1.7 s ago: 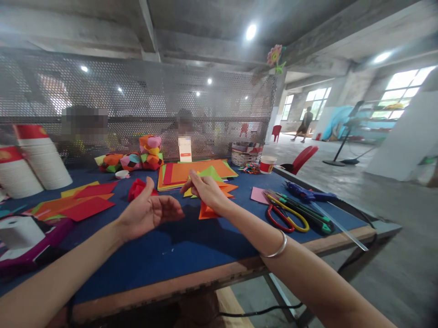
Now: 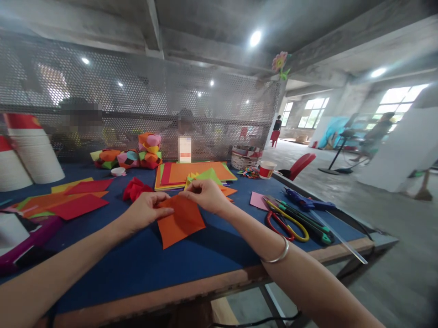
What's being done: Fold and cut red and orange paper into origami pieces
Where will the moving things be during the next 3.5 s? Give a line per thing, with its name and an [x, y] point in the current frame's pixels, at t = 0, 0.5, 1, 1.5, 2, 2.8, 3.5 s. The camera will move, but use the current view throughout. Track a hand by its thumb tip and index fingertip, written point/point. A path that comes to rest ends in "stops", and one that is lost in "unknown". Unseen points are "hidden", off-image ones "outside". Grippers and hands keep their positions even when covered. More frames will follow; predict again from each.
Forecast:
orange origami paper: [180, 219] [168, 206] [162, 216] [167, 232] [172, 239] [165, 230] [172, 228]
left hand: [181, 215]/[174, 207] [167, 191]/[161, 196] [167, 199]/[160, 204] [166, 195]/[157, 201] [167, 217]/[160, 217] [168, 188]/[164, 209] [173, 213]/[166, 219]
right hand: [176, 193]/[185, 199] [187, 189]/[185, 195] [182, 210]/[159, 209] [163, 215]/[170, 225] [159, 214]/[159, 214] [183, 199]/[177, 198] [189, 222]/[177, 234]

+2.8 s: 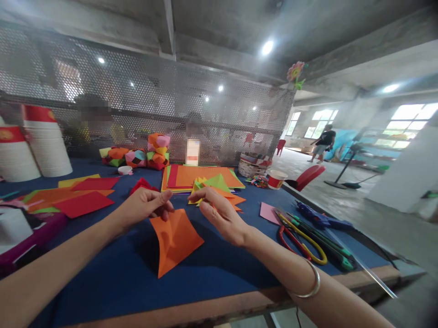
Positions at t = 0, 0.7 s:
left hand: [181, 193]/[173, 214] [184, 220]/[175, 225]
right hand: [197, 206]/[189, 204] [198, 231]/[185, 242]

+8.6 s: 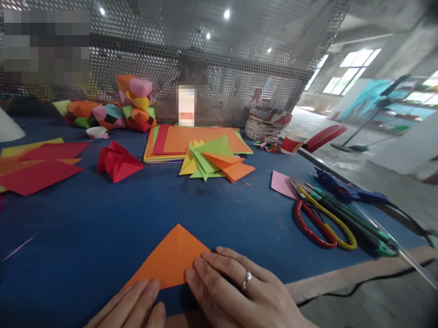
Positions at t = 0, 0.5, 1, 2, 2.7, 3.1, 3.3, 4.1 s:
orange origami paper: [174, 259] [179, 259] [184, 254] [130, 223] [142, 185] [160, 189] [147, 190] [142, 199]
right hand: [203, 284]/[186, 276] [253, 286]/[226, 265] [210, 274]/[218, 256] [147, 223]/[155, 223] [163, 189]/[176, 190] [172, 187]/[184, 184] [175, 181]/[190, 183] [176, 181]/[190, 189]

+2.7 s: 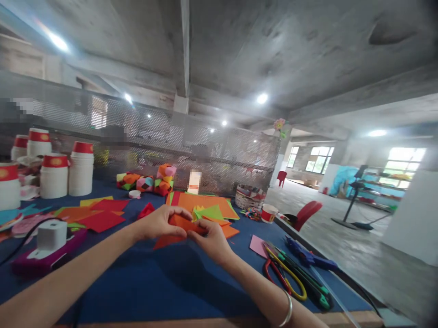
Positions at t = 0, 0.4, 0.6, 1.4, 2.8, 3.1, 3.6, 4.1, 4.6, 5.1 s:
orange origami paper: [178, 229] [183, 233] [178, 232] [176, 236] [179, 231] [184, 215] [173, 217] [170, 216] [160, 205] [157, 200]
scissors with red and yellow handles: [279, 269] [279, 269] [279, 269] [279, 269] [279, 269] [279, 269] [279, 269] [273, 263] [198, 231] [185, 231]
left hand: [191, 234]/[192, 220] [193, 226]/[188, 228] [189, 224]/[183, 225] [191, 228]/[192, 236] [180, 234]/[189, 233] unknown
right hand: [185, 233]/[190, 236] [189, 232]/[194, 233] [192, 229]/[197, 233] [195, 227]/[198, 236] [192, 230]/[194, 231] [196, 224]/[199, 234] [205, 248]/[203, 252] [281, 277]/[274, 264] [182, 235]/[191, 228] [177, 218]/[180, 236]

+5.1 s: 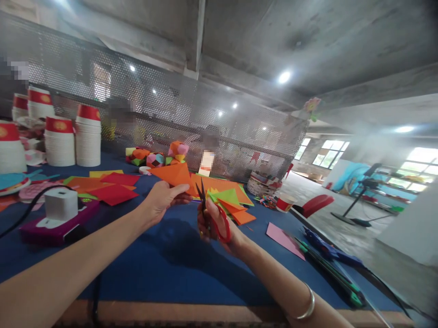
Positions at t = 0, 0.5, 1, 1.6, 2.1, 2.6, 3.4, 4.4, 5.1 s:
scissors with red and yellow handles: [211, 213] [208, 222] [207, 222] [207, 221] [207, 222] [207, 222] [212, 222] [210, 225] [209, 225]
left hand: [193, 186]/[190, 188] [195, 186]/[194, 185] [196, 185]/[194, 182] [199, 186]/[194, 185] [199, 186]/[196, 184] [200, 188]/[197, 185] [203, 191]/[200, 188] stops
right hand: [202, 197]/[202, 217] [192, 210]/[203, 227] [192, 212]/[203, 225] [192, 212]/[201, 223] [189, 212]/[200, 223] [186, 214]/[200, 223] [194, 210]/[200, 221] [190, 214]/[205, 227] [187, 214]/[202, 227]

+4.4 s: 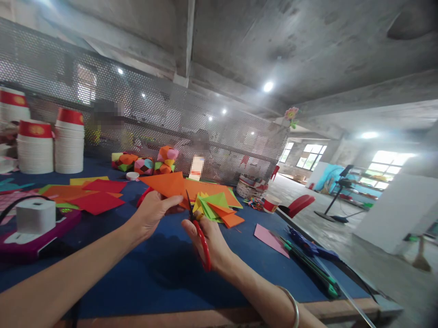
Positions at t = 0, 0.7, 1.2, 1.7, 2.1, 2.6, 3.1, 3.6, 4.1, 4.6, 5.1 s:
orange origami paper: [168, 185] [169, 185] [170, 188] [178, 197] [183, 200] [181, 219] [182, 210] [187, 212] [184, 217] [196, 206] [187, 218]
scissors with red and yellow handles: [197, 230] [196, 230] [215, 228] [261, 249] [268, 252] stops
left hand: [189, 198]/[187, 196] [190, 198]/[188, 194] [190, 200]/[186, 196] [193, 214]/[190, 208] [197, 220]/[193, 213] [196, 205]/[191, 212] [195, 203]/[191, 202] [193, 197]/[188, 195] [192, 198]/[187, 198] [185, 195]/[179, 200] [189, 205]/[198, 220]
right hand: [179, 220]/[194, 232] [176, 220]/[191, 233] [200, 223]/[209, 227] [260, 244]/[257, 240] [191, 211]/[190, 198] [196, 210]/[189, 210] [198, 210]/[192, 209] [194, 211]/[195, 218] [189, 216]/[195, 224] [203, 204]/[204, 213] [197, 211]/[193, 207]

